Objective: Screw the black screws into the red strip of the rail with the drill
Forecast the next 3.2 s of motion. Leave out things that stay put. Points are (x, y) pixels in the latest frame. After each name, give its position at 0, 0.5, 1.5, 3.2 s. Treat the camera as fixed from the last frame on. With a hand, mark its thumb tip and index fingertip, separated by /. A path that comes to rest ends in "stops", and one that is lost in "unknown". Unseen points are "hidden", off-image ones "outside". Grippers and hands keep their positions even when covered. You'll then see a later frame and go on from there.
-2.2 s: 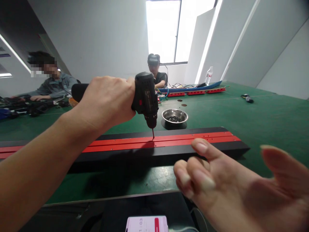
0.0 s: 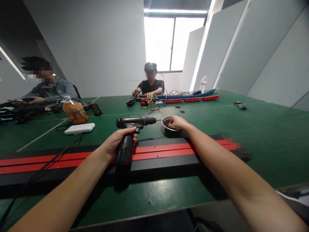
right hand: (170, 128)/(171, 128) (169, 123)/(170, 122) (164, 117)/(165, 121) (164, 118)/(163, 122)

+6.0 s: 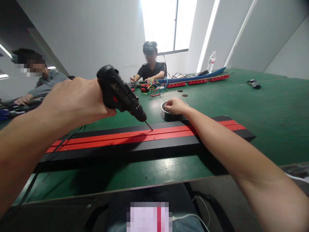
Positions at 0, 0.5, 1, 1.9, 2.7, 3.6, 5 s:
black cordless drill: (115, 92) (124, 104) (131, 114) (128, 117) (129, 117) stops
right hand: (166, 108)/(167, 109) (174, 109)/(174, 108) unknown

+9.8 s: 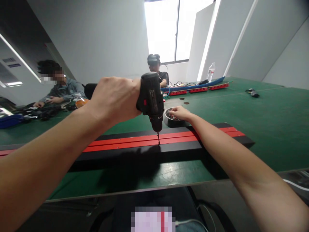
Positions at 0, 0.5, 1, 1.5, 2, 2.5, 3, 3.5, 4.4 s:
black cordless drill: (150, 97) (144, 97) (140, 110) (138, 120) stops
left hand: (151, 106)/(141, 91) (144, 107)/(134, 92) unknown
right hand: (169, 114)/(170, 117) (169, 115)/(171, 117) (172, 120)/(172, 118) (173, 120)/(175, 121) (172, 113)/(172, 116) (170, 111)/(169, 110) (170, 107)/(169, 111) stops

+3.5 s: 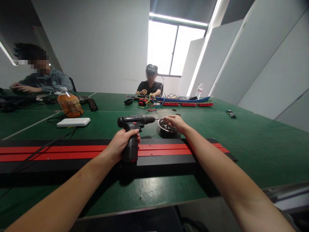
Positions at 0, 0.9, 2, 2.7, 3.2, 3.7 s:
black cordless drill: (132, 129) (132, 129) (132, 129) (132, 129) (121, 116) (110, 114)
small black screw: hidden (164, 118) (165, 119) (164, 118) (163, 123) (150, 144)
left hand: (140, 130)/(139, 134) (140, 130)/(138, 133) (140, 130)/(139, 133) (140, 130)/(139, 133) (130, 123)/(128, 126) (105, 123)/(103, 115)
right hand: (165, 117)/(164, 120) (164, 117)/(164, 120) (165, 117)/(165, 121) (164, 116)/(166, 121) (166, 122)/(167, 125) (168, 127)/(167, 125)

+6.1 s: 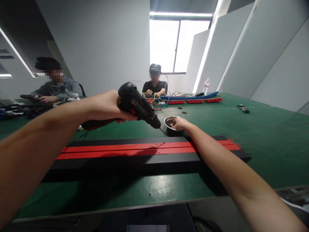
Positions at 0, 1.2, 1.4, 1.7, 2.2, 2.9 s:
black cordless drill: (132, 105) (137, 129) stops
left hand: (136, 118)/(135, 113) (145, 132)/(145, 136) stops
right hand: (172, 130)/(171, 128) (173, 126)/(173, 126) (174, 131)/(174, 131) (174, 129)/(175, 130) (170, 121)/(174, 125) (168, 120)/(169, 123)

